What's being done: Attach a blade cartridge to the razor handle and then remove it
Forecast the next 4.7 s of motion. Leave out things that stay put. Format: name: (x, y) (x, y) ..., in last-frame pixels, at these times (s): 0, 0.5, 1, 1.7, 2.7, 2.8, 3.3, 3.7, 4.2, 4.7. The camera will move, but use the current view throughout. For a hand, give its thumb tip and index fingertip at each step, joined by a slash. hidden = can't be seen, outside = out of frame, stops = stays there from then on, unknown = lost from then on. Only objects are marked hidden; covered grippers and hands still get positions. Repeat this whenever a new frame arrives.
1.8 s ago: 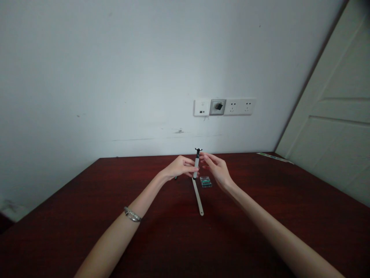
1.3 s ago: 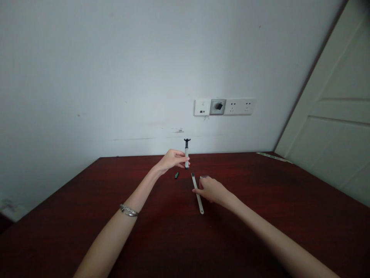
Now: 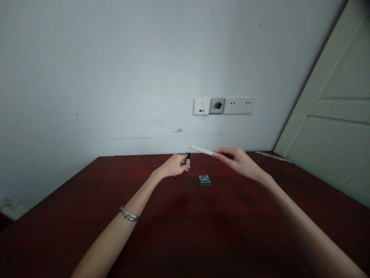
right hand: (216, 155)/(214, 160) (217, 156)/(215, 163) (216, 157)/(215, 165) (215, 155)/(222, 166) (215, 156)/(222, 166) (213, 157)/(219, 168) (217, 154)/(223, 164) (217, 155)/(223, 165) stops

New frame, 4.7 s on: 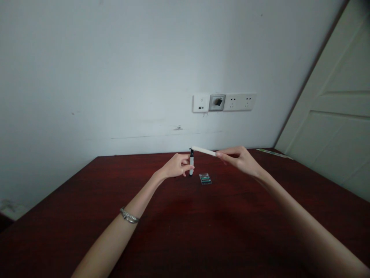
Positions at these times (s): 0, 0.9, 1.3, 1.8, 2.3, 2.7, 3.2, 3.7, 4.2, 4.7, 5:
right hand: (219, 154)/(226, 164) (214, 155)/(213, 162) (220, 152)/(224, 163) (221, 153)/(222, 161) (222, 151)/(226, 161) (215, 153)/(214, 161) (217, 153)/(217, 161) (215, 153)/(207, 147) (218, 155)/(209, 150) (219, 151)/(211, 146) (218, 151)/(210, 146)

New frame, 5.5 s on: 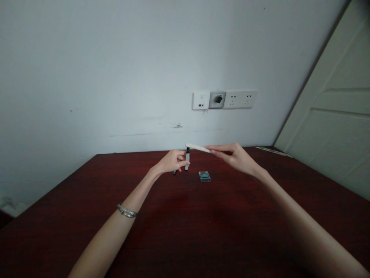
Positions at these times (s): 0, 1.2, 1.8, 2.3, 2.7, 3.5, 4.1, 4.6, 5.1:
long white cleaning brush: (205, 149) (211, 144) (200, 149) (209, 146) (204, 152) (207, 150) (204, 148) (211, 145) (206, 150)
right hand: (213, 153)/(204, 148) (218, 149)/(210, 142) (210, 154)/(202, 147) (216, 150)/(210, 144) (212, 156)/(204, 151) (217, 153)/(207, 149) (213, 152)/(205, 148) (219, 149)/(213, 145) (215, 153)/(207, 149)

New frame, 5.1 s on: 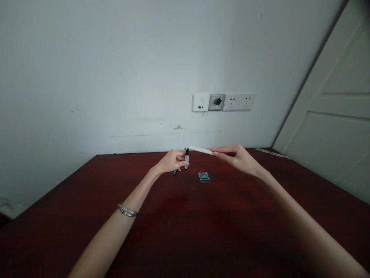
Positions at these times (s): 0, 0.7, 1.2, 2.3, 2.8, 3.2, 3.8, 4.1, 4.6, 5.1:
long white cleaning brush: (207, 151) (203, 155) (211, 145) (202, 152) (216, 143) (215, 153) (201, 186) (200, 190) (196, 193) (196, 195)
right hand: (215, 154)/(208, 151) (212, 157)/(203, 153) (219, 149)/(212, 144) (211, 155)/(203, 152) (224, 146)/(218, 144) (220, 158)/(217, 161) (205, 191)/(204, 193) (199, 195)/(200, 196) (193, 194)/(194, 192) (194, 187)/(195, 185)

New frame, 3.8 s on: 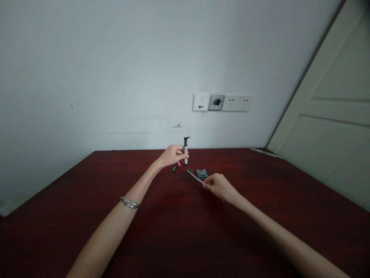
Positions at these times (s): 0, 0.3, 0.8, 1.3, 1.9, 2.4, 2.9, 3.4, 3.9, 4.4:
long white cleaning brush: (200, 181) (199, 186) stops
right hand: (205, 185)/(204, 187) (199, 189)/(199, 190) (193, 188)/(194, 187) (194, 181)/(195, 180) (210, 165)/(207, 165) (205, 169)/(202, 171) stops

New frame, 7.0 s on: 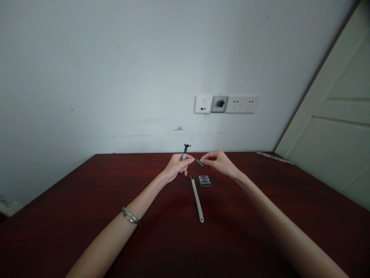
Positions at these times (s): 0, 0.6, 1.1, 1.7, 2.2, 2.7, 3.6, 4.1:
green and black blade cartridge: (199, 163) (197, 164) (194, 156) stops
left hand: (195, 159)/(194, 161) (195, 159)/(192, 163) (191, 152)/(187, 157) (192, 154)/(188, 158) stops
right hand: (201, 161)/(200, 164) (200, 161)/(197, 163) (199, 163)/(195, 157) stops

